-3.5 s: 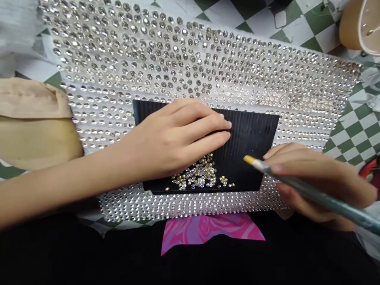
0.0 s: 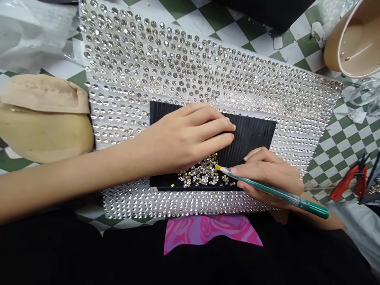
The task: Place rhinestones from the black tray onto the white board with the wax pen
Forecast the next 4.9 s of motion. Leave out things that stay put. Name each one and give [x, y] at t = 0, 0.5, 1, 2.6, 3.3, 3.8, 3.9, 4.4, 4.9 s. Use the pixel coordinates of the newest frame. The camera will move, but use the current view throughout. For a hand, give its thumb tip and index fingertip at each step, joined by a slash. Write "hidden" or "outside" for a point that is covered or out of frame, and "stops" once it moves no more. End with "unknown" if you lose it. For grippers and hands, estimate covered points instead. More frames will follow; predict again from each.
green wax pen with yellow tip: [273, 190] [335, 164] [350, 135] hidden [279, 194] [281, 193] [280, 194] [328, 187] [300, 193]
right hand: [234, 181]/[229, 178] [288, 153]/[278, 143] [312, 122]/[312, 114] unknown

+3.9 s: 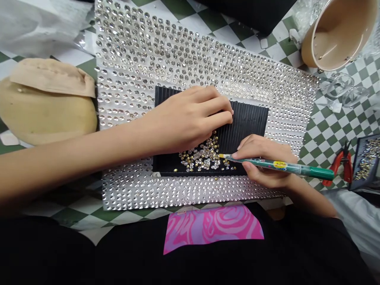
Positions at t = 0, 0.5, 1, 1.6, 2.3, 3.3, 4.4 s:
green wax pen with yellow tip: [277, 165] [316, 150] [293, 160] [284, 158] [339, 109] hidden [281, 158]
small gold-backed rhinestone: hidden [229, 145] [229, 145] [226, 145] [279, 97] hidden hidden
right hand: [239, 161]/[231, 164] [248, 156]/[242, 147] [254, 153]/[246, 143] [243, 155]/[234, 152] [279, 114]/[280, 102] unknown

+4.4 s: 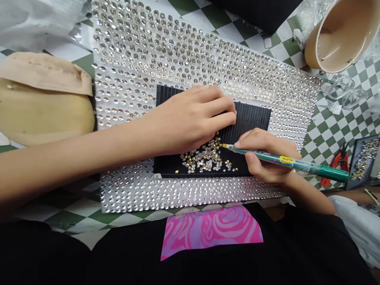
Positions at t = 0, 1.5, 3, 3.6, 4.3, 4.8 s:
green wax pen with yellow tip: [285, 161] [282, 167] [334, 106] [335, 109] [288, 159] [287, 162]
right hand: [240, 153]/[232, 155] [241, 154]/[232, 157] [300, 90]/[291, 93] [301, 93]/[291, 96] [239, 154]/[232, 159] [241, 156]/[234, 163]

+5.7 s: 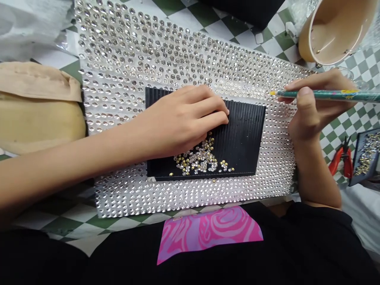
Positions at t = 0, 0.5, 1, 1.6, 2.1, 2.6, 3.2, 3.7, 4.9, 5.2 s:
green wax pen with yellow tip: [330, 95] [330, 99] [281, 167] [279, 172] [332, 99] [293, 150] [291, 151] [297, 148] [297, 151] [312, 142]
small gold-backed rhinestone: hidden hidden hidden hidden [224, 141] [224, 141] [224, 141] [226, 142] [228, 142] [239, 133]
right hand: [302, 84]/[287, 86] [300, 86]/[285, 88] [236, 165]/[227, 170] [234, 163]/[225, 170] [267, 130]/[271, 112] [244, 145]/[235, 148] [244, 147]/[235, 149] [247, 144]/[237, 150] [247, 145]/[237, 150] [267, 134]/[256, 138]

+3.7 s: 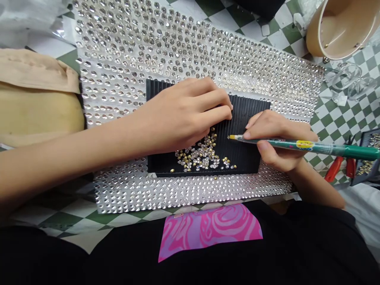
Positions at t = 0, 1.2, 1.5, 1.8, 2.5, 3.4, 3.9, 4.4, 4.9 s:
green wax pen with yellow tip: [304, 145] [302, 148] [317, 138] [341, 98] [335, 95] [336, 94] [339, 92] [319, 90] [296, 88]
small gold-backed rhinestone: [229, 138] [230, 138] [243, 129] [283, 90] [273, 93] hidden hidden hidden hidden
left hand: [216, 121]/[225, 120] [214, 122]/[227, 120] [211, 121]/[228, 119] [212, 122]/[228, 119] [215, 120]/[227, 118] [214, 121]/[227, 119] [211, 107]/[232, 113] [218, 98]/[221, 111] [218, 122]/[223, 132]
right hand: [251, 141]/[240, 146] [250, 142]/[241, 147] [272, 130]/[261, 133] [328, 85]/[304, 85] [321, 91]/[286, 90] [319, 85]/[288, 85] [311, 85]/[288, 89] [301, 78]/[288, 88] [284, 86]/[279, 93]

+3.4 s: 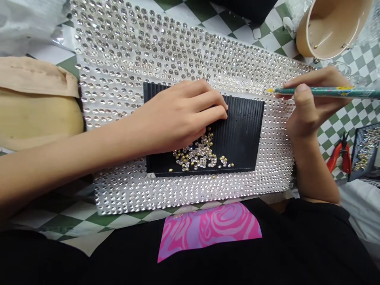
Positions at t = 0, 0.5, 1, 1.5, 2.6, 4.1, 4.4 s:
green wax pen with yellow tip: [328, 92] [335, 92] [328, 91] [308, 95] [289, 104] [229, 142] [229, 142]
left hand: [211, 121]/[224, 119] [207, 108]/[228, 112] [213, 98]/[217, 111] [213, 121]/[218, 131] unknown
right hand: [307, 84]/[281, 85] [300, 84]/[280, 89] [292, 78]/[281, 88] [277, 86]/[273, 93] [270, 93]/[262, 89] unknown

